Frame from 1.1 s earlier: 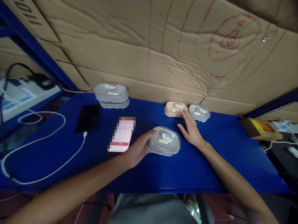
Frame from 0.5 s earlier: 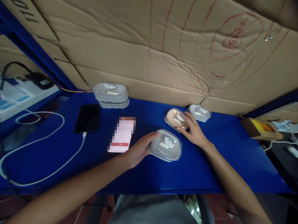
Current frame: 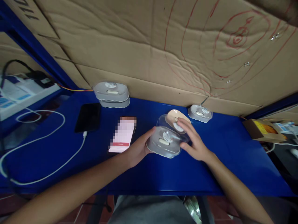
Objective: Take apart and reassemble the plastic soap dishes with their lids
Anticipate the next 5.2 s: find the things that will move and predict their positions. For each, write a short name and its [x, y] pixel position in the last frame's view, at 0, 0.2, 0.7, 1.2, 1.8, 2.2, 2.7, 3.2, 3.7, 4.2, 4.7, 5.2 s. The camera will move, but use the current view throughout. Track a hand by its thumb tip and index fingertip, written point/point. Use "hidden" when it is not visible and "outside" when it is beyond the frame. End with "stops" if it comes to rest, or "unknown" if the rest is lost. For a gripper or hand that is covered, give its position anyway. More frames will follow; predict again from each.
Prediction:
grey soap dish with clear lid: [164, 142] [162, 140] [160, 138] [153, 106] stops
peach soap dish insert: [177, 119] [177, 119] [177, 119] [179, 121] [176, 130] [174, 133] [169, 132] [184, 120] [166, 136] [163, 131] stops
cream soap dish base: [177, 124] [177, 124] [177, 124] [177, 125] [173, 135] [172, 138] [167, 138] [158, 131] [163, 139] [161, 137] stops
clear lid with white sticker: [171, 126] [165, 135] [179, 118] [180, 118] [182, 119] [180, 119] [184, 117] [184, 117] [184, 117] [182, 117] [164, 128] [162, 130]
left hand: [156, 128]/[164, 132] [152, 124]/[163, 129] [154, 124]/[159, 128] [144, 96]/[146, 98] [167, 134]/[166, 113] [168, 143]/[165, 118] [166, 142]/[161, 120] [152, 123]/[154, 118] [159, 125]/[164, 123] [157, 126]/[158, 121] [155, 120]/[161, 119] [158, 124]/[158, 118]
right hand: [180, 144]/[178, 122] [172, 155]/[169, 131] [184, 130]/[184, 115] [181, 129]/[183, 116] [182, 130]/[182, 118] [182, 129]/[182, 118] [170, 147]/[166, 135] [194, 120]/[182, 119] [165, 152]/[163, 135] [180, 127]/[181, 116] [174, 142]/[169, 128] [170, 147]/[167, 132]

